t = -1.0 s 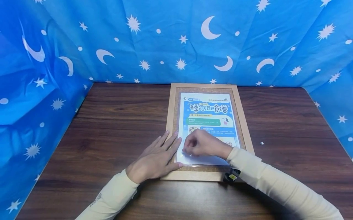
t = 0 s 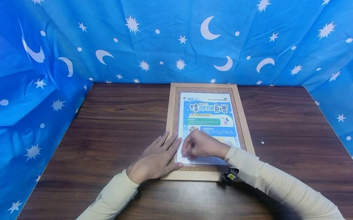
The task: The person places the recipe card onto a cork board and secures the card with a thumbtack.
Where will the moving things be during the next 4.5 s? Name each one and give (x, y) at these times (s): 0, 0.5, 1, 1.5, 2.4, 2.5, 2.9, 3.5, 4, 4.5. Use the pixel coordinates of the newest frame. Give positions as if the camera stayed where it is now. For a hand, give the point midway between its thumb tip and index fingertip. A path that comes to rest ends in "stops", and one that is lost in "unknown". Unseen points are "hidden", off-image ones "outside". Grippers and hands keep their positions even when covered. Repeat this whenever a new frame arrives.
right hand: (176, 154) (177, 155) (177, 154) (178, 154) (184, 149) (186, 147) (206, 140) (235, 135) (249, 138) (251, 142)

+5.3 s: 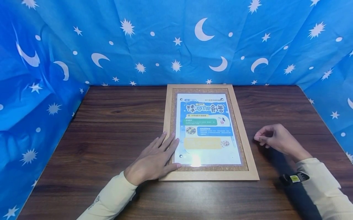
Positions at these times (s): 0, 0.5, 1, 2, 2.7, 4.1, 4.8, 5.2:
silver thumbtack: (255, 139) (251, 138) (246, 140) (240, 143) (240, 143) (234, 154) stops
right hand: (247, 138) (243, 137) (238, 140) (233, 144) (233, 143) (225, 154) stops

